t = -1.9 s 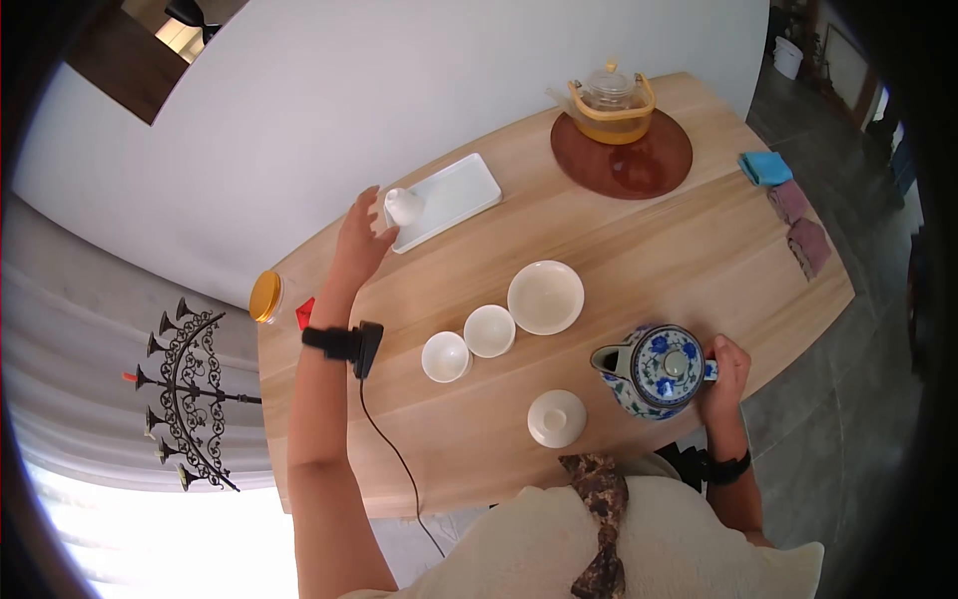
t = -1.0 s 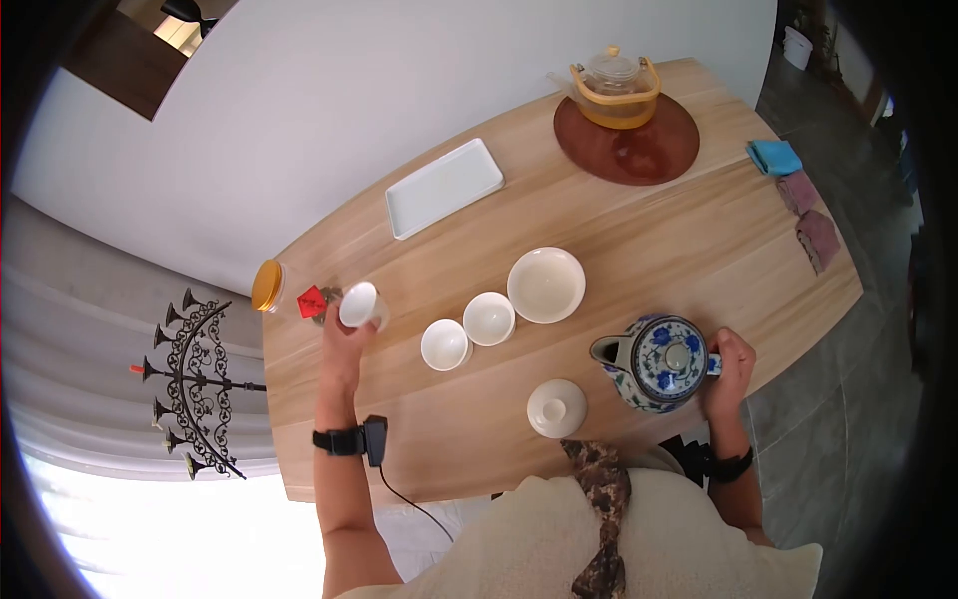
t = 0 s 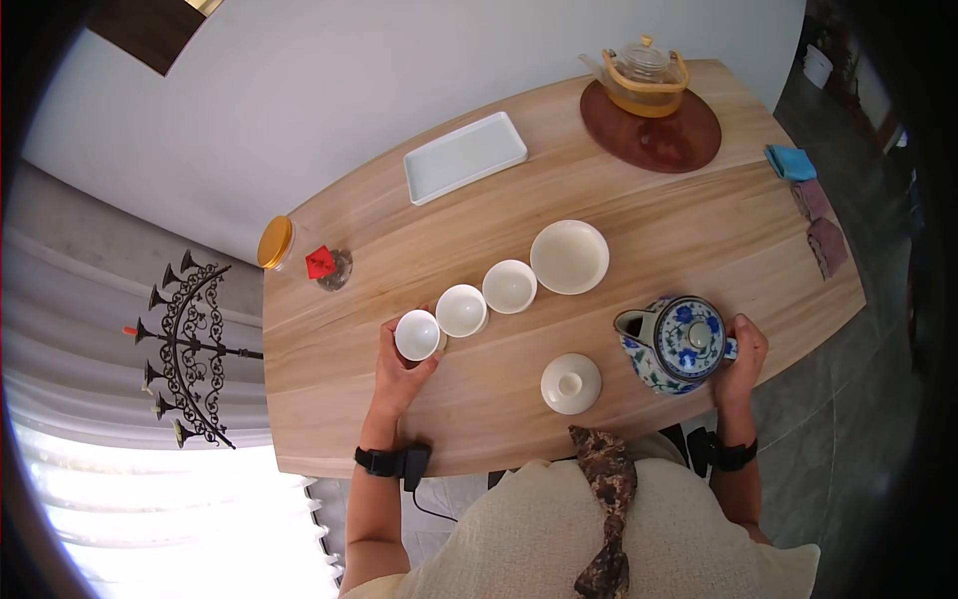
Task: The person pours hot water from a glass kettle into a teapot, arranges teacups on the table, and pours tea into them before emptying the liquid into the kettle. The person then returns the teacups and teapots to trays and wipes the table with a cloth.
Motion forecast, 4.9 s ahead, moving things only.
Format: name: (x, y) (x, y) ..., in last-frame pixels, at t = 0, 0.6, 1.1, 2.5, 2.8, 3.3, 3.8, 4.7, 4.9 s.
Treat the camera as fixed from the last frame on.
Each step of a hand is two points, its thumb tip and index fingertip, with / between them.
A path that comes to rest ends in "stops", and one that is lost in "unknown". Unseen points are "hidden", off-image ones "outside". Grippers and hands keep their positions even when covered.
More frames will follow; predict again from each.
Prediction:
blue and white floral teapot: (677, 343) (677, 343) (683, 341) (664, 259) (661, 245) (652, 237) (642, 239) (642, 236) (669, 233)
left hand: (440, 353)/(411, 320) (420, 365)/(370, 316) (649, 425)/(682, 355) (675, 305)/(672, 216) (662, 292)/(649, 198) (652, 273)/(627, 192) (645, 265)/(615, 195) (642, 268)/(613, 196) unknown
right hand: (742, 317)/(728, 343) (740, 318)/(731, 344) (735, 323)/(734, 355) (766, 237)/(759, 247) (760, 224)/(756, 224) (751, 209)/(748, 217) (732, 205)/(731, 214) (732, 198)/(735, 217) (730, 197)/(730, 214)

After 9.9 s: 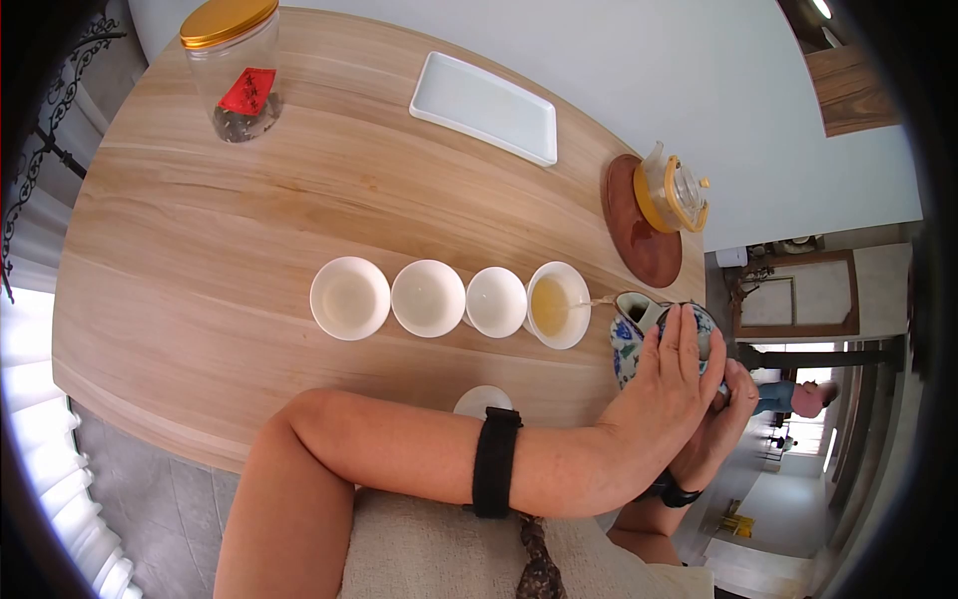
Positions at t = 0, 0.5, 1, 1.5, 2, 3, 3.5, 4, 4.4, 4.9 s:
blue and white floral teapot: (663, 344) (666, 345) (667, 345) (656, 344) (676, 334) (637, 435) (639, 438) (641, 433) (641, 429) (640, 382)
white gaiwan lid: (484, 404) (484, 404) (484, 404) (484, 404) (484, 404) (513, 406) (566, 306) stops
right hand: (732, 364)/(725, 367) (736, 364)/(729, 366) (737, 364)/(728, 370) (724, 362)/(721, 364) (722, 377)/(717, 367) (680, 449)/(671, 467) (678, 455)/(669, 471) (680, 450)/(671, 465) (684, 444)/(675, 464) (690, 397)/(684, 409)

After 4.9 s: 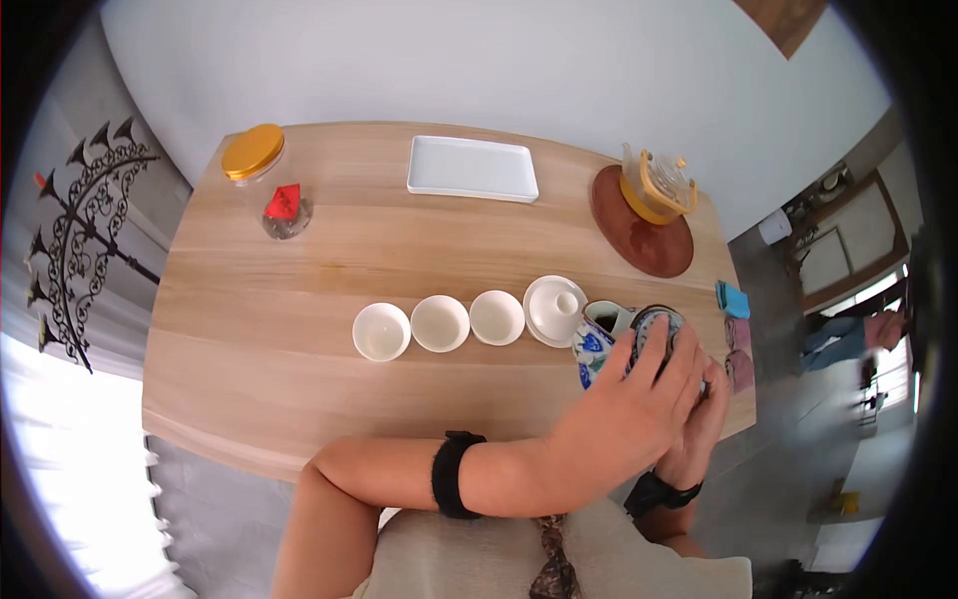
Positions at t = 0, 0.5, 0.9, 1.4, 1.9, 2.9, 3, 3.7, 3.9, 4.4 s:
blue and white floral teapot: (633, 352) (612, 338) (605, 326) (606, 310) (607, 305) (606, 306) (606, 306) (603, 307) (610, 308) (590, 306)
left hand: (673, 412)/(695, 349) (651, 371)/(647, 313) (660, 373)/(657, 301) (674, 355)/(660, 278) unknown
right hand: (703, 359)/(700, 372) (690, 354)/(692, 342) (690, 300)/(681, 313) (662, 319)/(674, 287) (661, 317)/(680, 273) (699, 266)/(695, 287) (694, 270)/(695, 292) (688, 274)/(699, 297) (694, 275)/(698, 296) (638, 311)/(642, 280)

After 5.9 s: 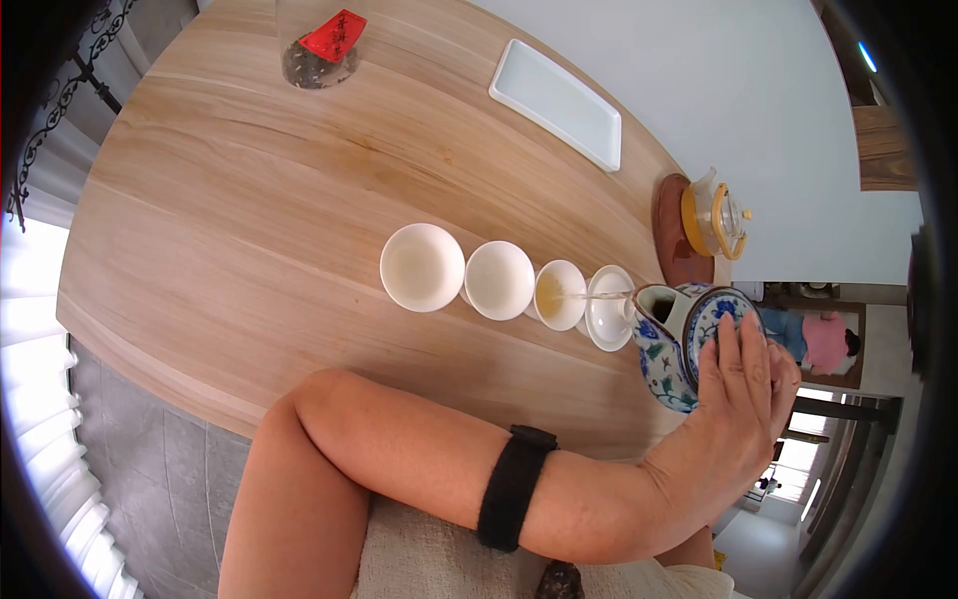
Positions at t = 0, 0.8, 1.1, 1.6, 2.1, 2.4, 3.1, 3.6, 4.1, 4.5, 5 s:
blue and white floral teapot: (696, 346) (698, 346) (699, 346) (699, 346) (698, 346) (698, 346) (686, 338) (652, 325) (660, 322) (667, 320) (679, 321)
right hand: (726, 374)/(749, 348) (726, 377)/(746, 351) (723, 385)/(742, 357) (723, 385)/(740, 356) (723, 380)/(739, 350) (725, 375)/(740, 347) (711, 379)/(721, 330) (701, 381)/(708, 312) (700, 363)/(733, 305) (693, 339)/(699, 317) (716, 332)/(720, 309)

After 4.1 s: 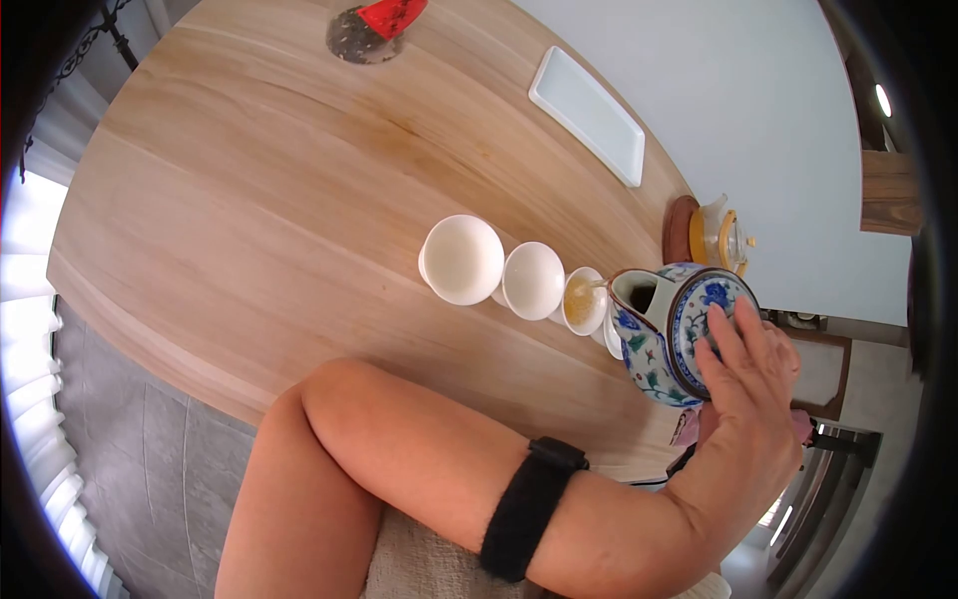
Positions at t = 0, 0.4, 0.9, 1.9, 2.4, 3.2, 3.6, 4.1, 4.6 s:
right hand: (716, 373)/(748, 322) (712, 350)/(717, 331) (733, 345)/(736, 325) (734, 351)/(739, 331) (726, 352)/(733, 334) (726, 350)/(731, 333) (733, 350)/(730, 336) (724, 349)/(733, 335) (722, 350)/(733, 332)

